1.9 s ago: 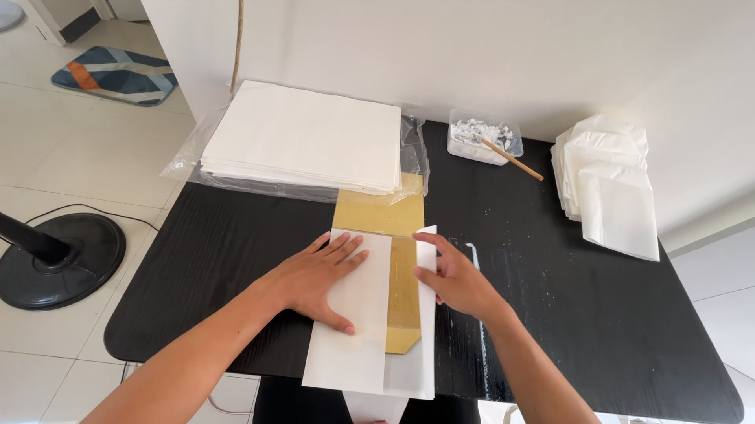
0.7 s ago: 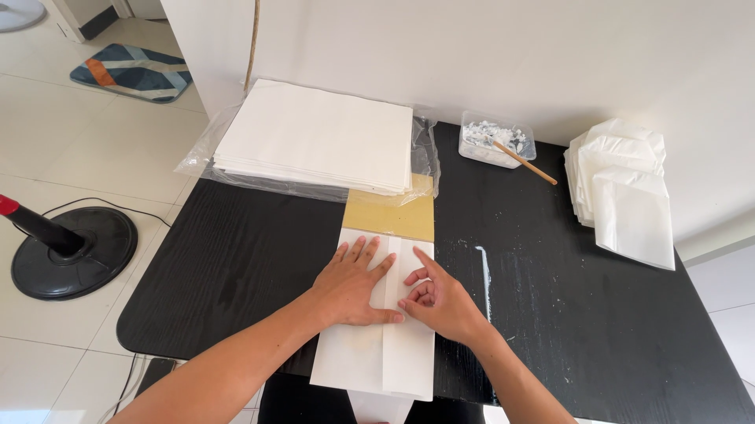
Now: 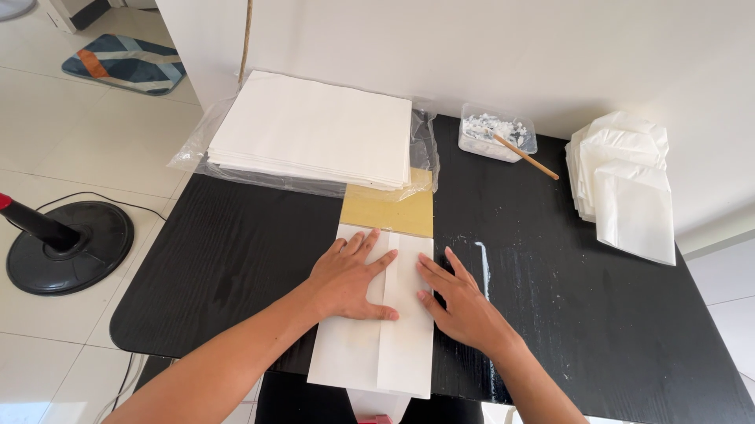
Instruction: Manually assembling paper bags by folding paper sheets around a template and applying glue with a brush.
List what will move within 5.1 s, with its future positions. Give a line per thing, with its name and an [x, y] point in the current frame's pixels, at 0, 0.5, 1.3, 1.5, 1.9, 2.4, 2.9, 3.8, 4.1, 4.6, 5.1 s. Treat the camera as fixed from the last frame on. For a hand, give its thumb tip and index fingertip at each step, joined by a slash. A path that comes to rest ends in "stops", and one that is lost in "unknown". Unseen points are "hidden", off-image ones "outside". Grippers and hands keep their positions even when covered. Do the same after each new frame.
folded white paper sheet: [374, 316] [374, 312] [374, 311] [375, 311] [376, 311] [376, 311] [395, 312] [400, 307] [394, 310] [402, 287] [401, 283]
wooden-handled glue brush: [524, 155] [524, 155] [524, 155] [524, 155] [524, 155] [524, 155] [524, 155] [524, 155] [524, 155] [543, 142] [555, 140]
left hand: [400, 317]/[397, 251] [399, 326]/[393, 255] [391, 328]/[394, 246] [392, 329]/[395, 247] [398, 328]/[393, 253] [391, 327]/[395, 246] [394, 324]/[394, 242] [407, 323]/[399, 247] [402, 306]/[397, 249] [457, 275]/[456, 250] [453, 281]/[462, 264]
right hand: [420, 294]/[418, 264] [422, 289]/[425, 256] [421, 367]/[428, 305] [421, 307]/[426, 261] [412, 328]/[430, 267] [390, 405]/[408, 341] [471, 381]/[488, 352] [553, 248]/[576, 233] [520, 174]/[552, 155] [546, 145]/[542, 141] [562, 143]/[554, 141]

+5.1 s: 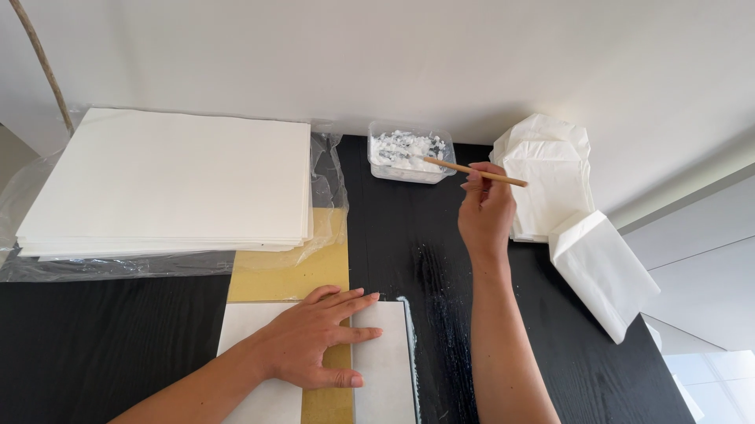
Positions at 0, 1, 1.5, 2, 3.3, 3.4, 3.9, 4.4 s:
wooden-handled glue brush: [470, 170] [497, 246] [497, 252] [488, 251] [483, 239] [482, 238] [502, 242] [479, 246]
left hand: [363, 380]/[380, 336] [361, 398]/[377, 334] stops
right hand: [478, 172]/[470, 169] [525, 228]/[496, 212] [519, 240]/[495, 229] [505, 241]/[484, 231] [479, 239]/[467, 240] [479, 238]/[468, 240] [493, 243]/[479, 242] [467, 256]/[455, 256]

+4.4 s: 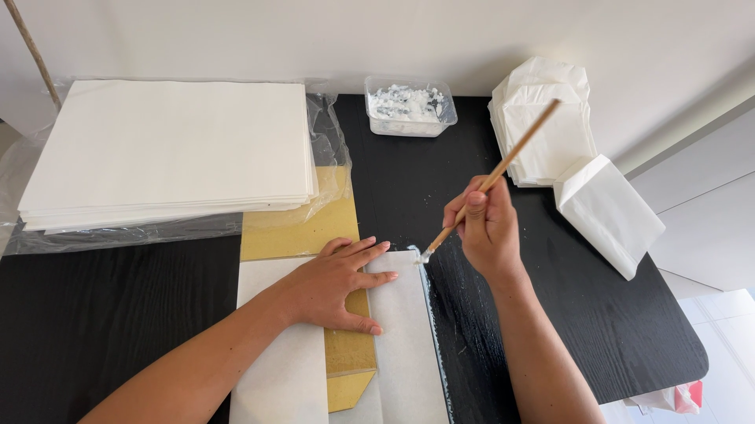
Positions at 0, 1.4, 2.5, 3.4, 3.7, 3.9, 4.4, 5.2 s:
wooden-handled glue brush: [488, 181] [482, 185] [463, 204] [462, 193] [477, 184] [483, 185] [467, 213] [458, 212]
right hand: [477, 191]/[465, 195] [471, 191]/[458, 199] [459, 196]/[450, 211] [453, 190]/[451, 198] [463, 187]/[459, 191] [465, 188]/[463, 192] [456, 208]/[452, 226] [434, 246]/[443, 232]

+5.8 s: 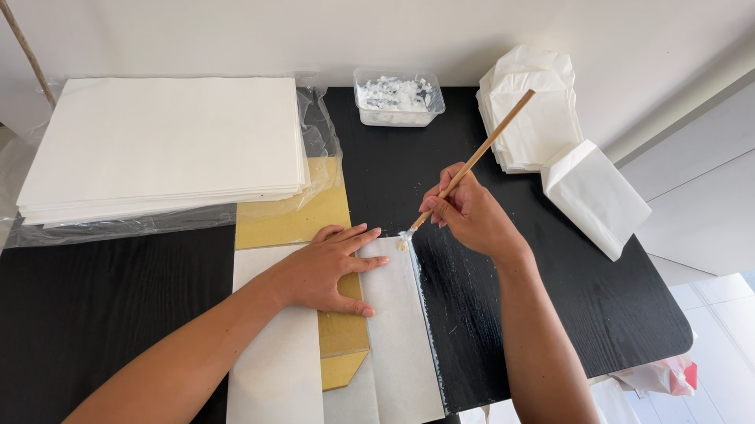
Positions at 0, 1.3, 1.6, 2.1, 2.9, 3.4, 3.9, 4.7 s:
wooden-handled glue brush: [466, 168] [520, 285] [528, 301] [531, 312] [536, 120] [450, 72] [455, 70] [462, 67]
right hand: [429, 200]/[440, 193] [471, 307]/[471, 310] [466, 307]/[467, 308] [483, 343]/[478, 345] [479, 132]/[472, 135] [430, 79]/[426, 78] [424, 78]/[421, 79] [437, 78]/[436, 78]

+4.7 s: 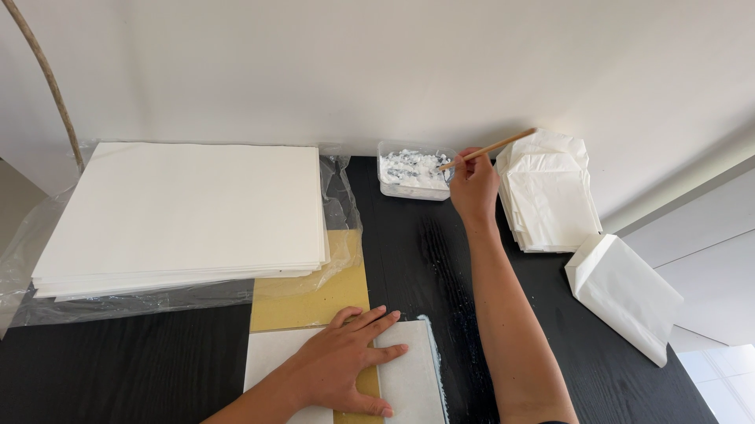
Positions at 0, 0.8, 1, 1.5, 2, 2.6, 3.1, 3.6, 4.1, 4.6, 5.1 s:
folded white paper sheet: [329, 412] outside stops
wooden-handled glue brush: [484, 151] [616, 395] outside outside outside outside outside outside outside outside outside
right hand: [459, 158]/[457, 158] [555, 398]/[545, 390] outside outside outside outside/[499, 423] outside outside outside outside outside

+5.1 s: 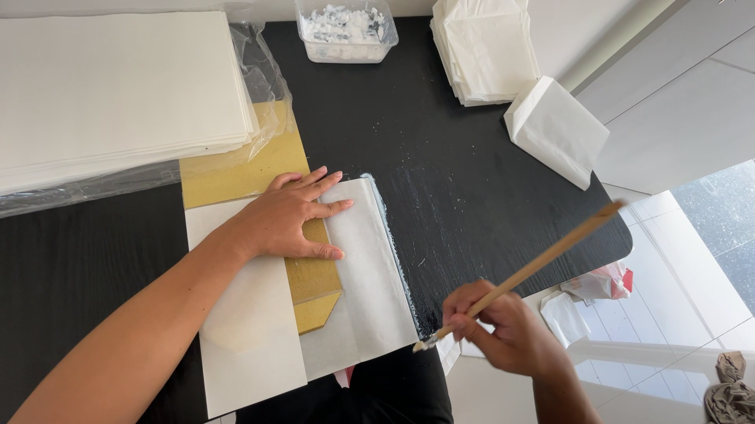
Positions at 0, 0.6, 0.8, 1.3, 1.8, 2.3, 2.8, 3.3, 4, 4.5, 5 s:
wooden-handled glue brush: [519, 277] [522, 292] [509, 265] [517, 241] [511, 284] [480, 219] [516, 279] [512, 289] [579, 332] [542, 329] [511, 244]
right hand: [455, 318]/[458, 319] [452, 333]/[453, 333] [444, 313]/[450, 312] [433, 258]/[439, 257] [445, 327]/[447, 323] [424, 265]/[430, 262] [421, 276]/[433, 275] [441, 326]/[448, 323] [472, 337]/[478, 337] [444, 319]/[450, 319] [442, 281]/[443, 284]

